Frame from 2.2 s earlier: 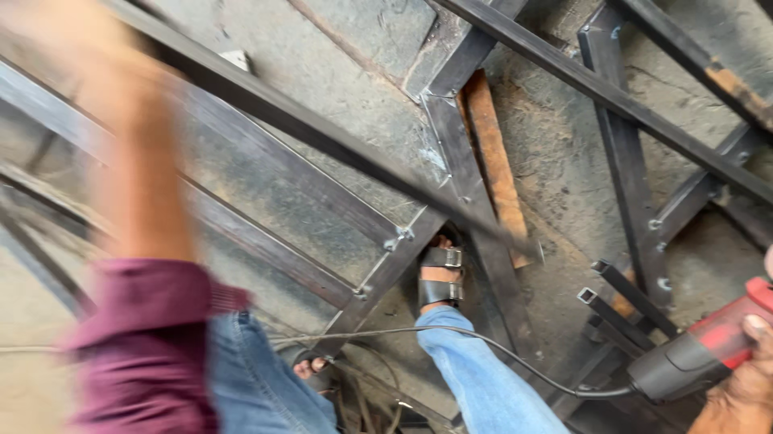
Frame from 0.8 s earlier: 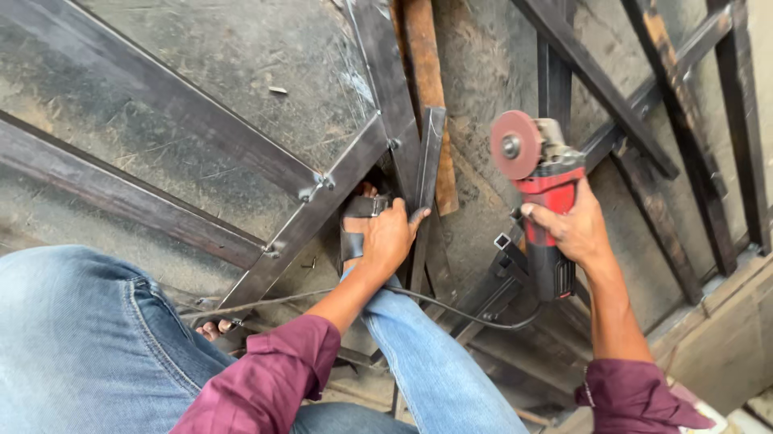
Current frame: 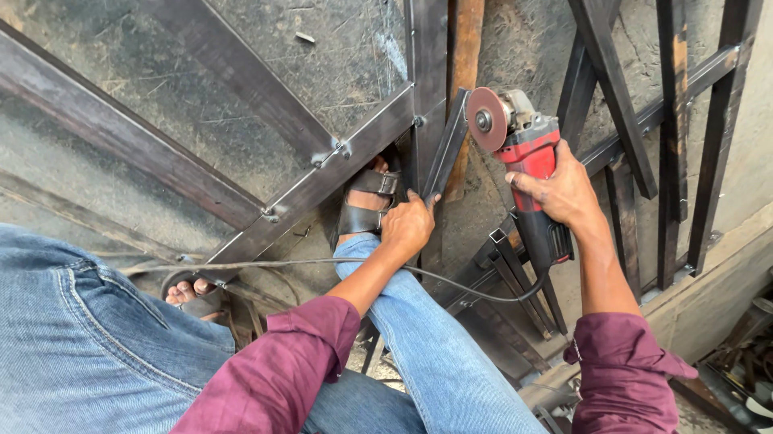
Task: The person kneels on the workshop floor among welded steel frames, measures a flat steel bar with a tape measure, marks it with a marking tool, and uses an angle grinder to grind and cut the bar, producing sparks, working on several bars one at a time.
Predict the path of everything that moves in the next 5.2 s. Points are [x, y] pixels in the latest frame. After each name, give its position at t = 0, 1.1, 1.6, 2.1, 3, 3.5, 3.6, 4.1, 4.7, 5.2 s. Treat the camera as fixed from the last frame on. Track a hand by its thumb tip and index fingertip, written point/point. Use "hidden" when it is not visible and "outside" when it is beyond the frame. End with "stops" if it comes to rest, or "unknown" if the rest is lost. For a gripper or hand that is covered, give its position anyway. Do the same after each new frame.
red and black angle grinder: [529, 169] [595, 218] [597, 266] [539, 265] [481, 227] [481, 207] [482, 207] [481, 204] [491, 212] [489, 216]
long square steel tube: [423, 215] [450, 156] hidden hidden [217, 58] [204, 57] [202, 56] [198, 54] [210, 50] [229, 32]
left hand: [436, 195]/[407, 196] [455, 186]/[431, 184] unknown
right hand: [510, 180]/[541, 151] [580, 220]/[608, 194] [592, 266]/[604, 243] [541, 266]/[544, 245] [465, 225]/[496, 207] [465, 206]/[496, 189] [465, 205]/[496, 188] [467, 202]/[495, 186] [476, 213]/[500, 197] [474, 215]/[501, 197]

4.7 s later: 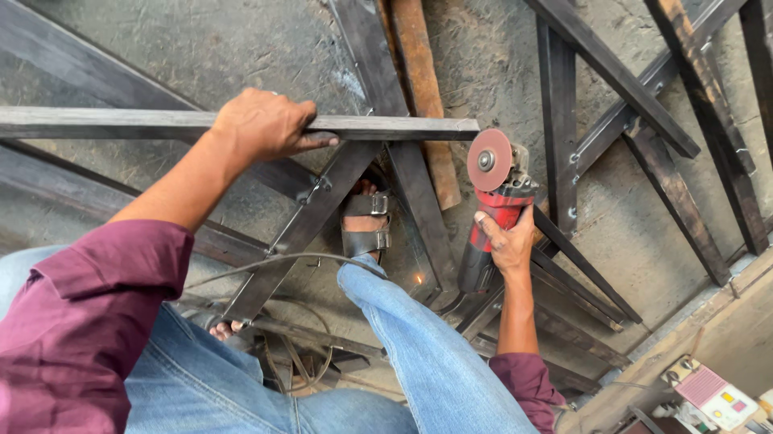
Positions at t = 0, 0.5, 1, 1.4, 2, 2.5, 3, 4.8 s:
red and black angle grinder: [496, 210] [495, 215] [496, 190] [497, 183] [497, 180] [495, 177] [508, 219] [510, 244]
long square steel tube: [193, 125] [205, 107] [211, 107] [202, 105] [202, 105] [196, 103] [205, 119] hidden
left hand: [330, 141]/[294, 122] [349, 126]/[310, 109] [353, 125]/[313, 110] [354, 124]/[315, 108] [354, 124]/[315, 109] [354, 124]/[313, 109] [342, 134]/[303, 118] unknown
right hand: [479, 214]/[504, 192] [478, 216]/[505, 192] [478, 194]/[506, 174] [476, 188]/[503, 166] [477, 184]/[508, 161] [479, 180]/[506, 158] [495, 217]/[515, 198] [503, 242]/[521, 226]

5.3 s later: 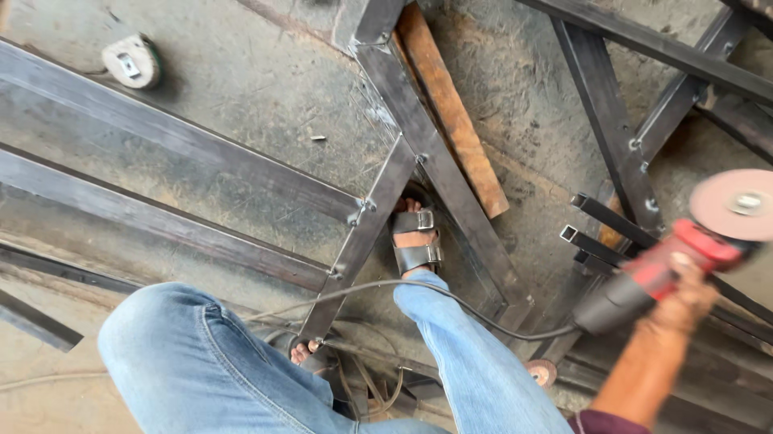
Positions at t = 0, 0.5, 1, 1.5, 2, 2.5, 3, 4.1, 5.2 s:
red and black angle grinder: [670, 259] [748, 318] [716, 270] [677, 236] [597, 199] [546, 168] [549, 185] [552, 178] [549, 175]
long square steel tube: hidden hidden [367, 131] [437, 182] [471, 250] [476, 258] [482, 262] [485, 253] [482, 248]
right hand: [676, 262]/[681, 241] [741, 290]/[751, 262] [721, 267]/[731, 233] [670, 235]/[687, 206] [577, 207]/[601, 169] [527, 184]/[552, 137] [532, 203]/[556, 158] [532, 199]/[557, 154] [530, 194]/[556, 148]

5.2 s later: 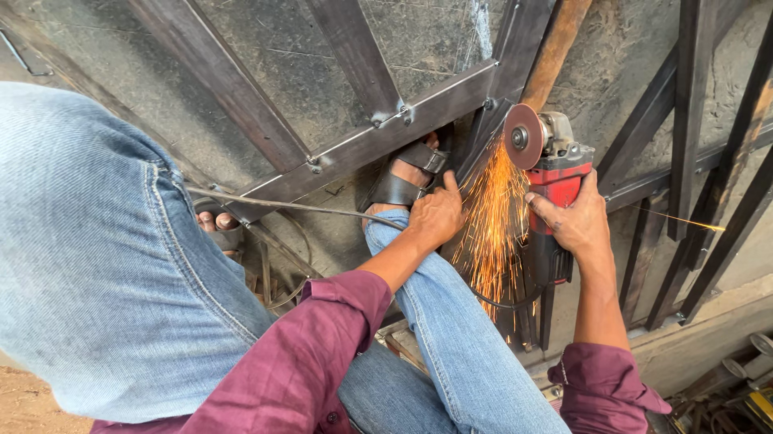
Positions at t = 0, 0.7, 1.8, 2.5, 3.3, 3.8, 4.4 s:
red and black angle grinder: [552, 190] [552, 185] [556, 195] [557, 187] [555, 184] [569, 203] [552, 195]
right hand: [530, 197]/[570, 172] [529, 193]/[571, 166] [532, 199]/[572, 174] [530, 191]/[569, 165] [526, 189]/[569, 163] [545, 206]/[583, 178] [529, 200]/[568, 176]

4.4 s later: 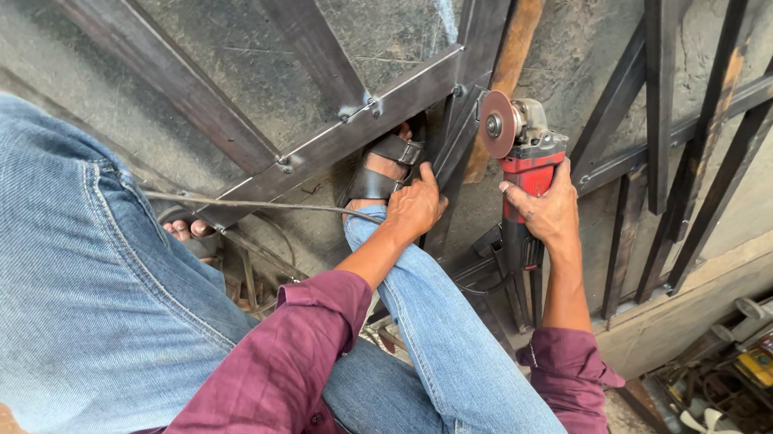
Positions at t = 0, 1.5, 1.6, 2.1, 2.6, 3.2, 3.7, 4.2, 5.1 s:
red and black angle grinder: [527, 178] [527, 169] [527, 167] [544, 209] [521, 235] [548, 251] [546, 281] [527, 257] [486, 222]
long square steel tube: [426, 198] [427, 193] [428, 191] [415, 202] [409, 203] [467, 169] outside outside outside
left hand: [444, 200]/[420, 165] [448, 198]/[424, 166] [448, 197]/[424, 165] [439, 193]/[414, 182] [434, 195]/[408, 187] [511, 153]/[477, 135] [713, 1]/outside outside [377, 85]/[362, 40]
right hand: [504, 185]/[541, 158] [503, 176]/[542, 147] [503, 175]/[542, 146] [533, 206]/[567, 184] [513, 231]/[538, 216] [539, 246]/[567, 232] [546, 275]/[573, 265] [529, 256]/[548, 245] [476, 221]/[493, 198]

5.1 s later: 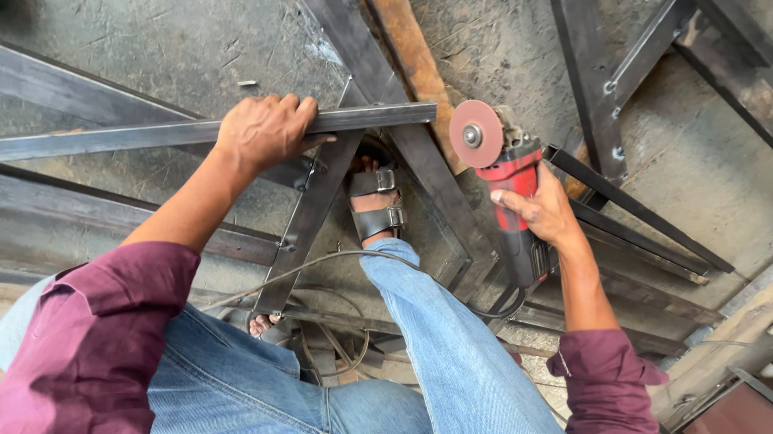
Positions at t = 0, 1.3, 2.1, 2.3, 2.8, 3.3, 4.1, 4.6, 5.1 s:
red and black angle grinder: [512, 190] [497, 182] [495, 177] [493, 177] [490, 177] [488, 179] [488, 176] [486, 170] [484, 179]
long square steel tube: [187, 133] [189, 138] [192, 138] [190, 139] [179, 140] [170, 138] [165, 138] stops
right hand: [497, 196]/[510, 161] [484, 187]/[489, 151] [484, 184]/[488, 150] [482, 183]/[487, 149] [477, 181]/[483, 146] [477, 179]/[481, 145] [476, 177]/[482, 140] [474, 173]/[480, 143] [474, 182]/[477, 150]

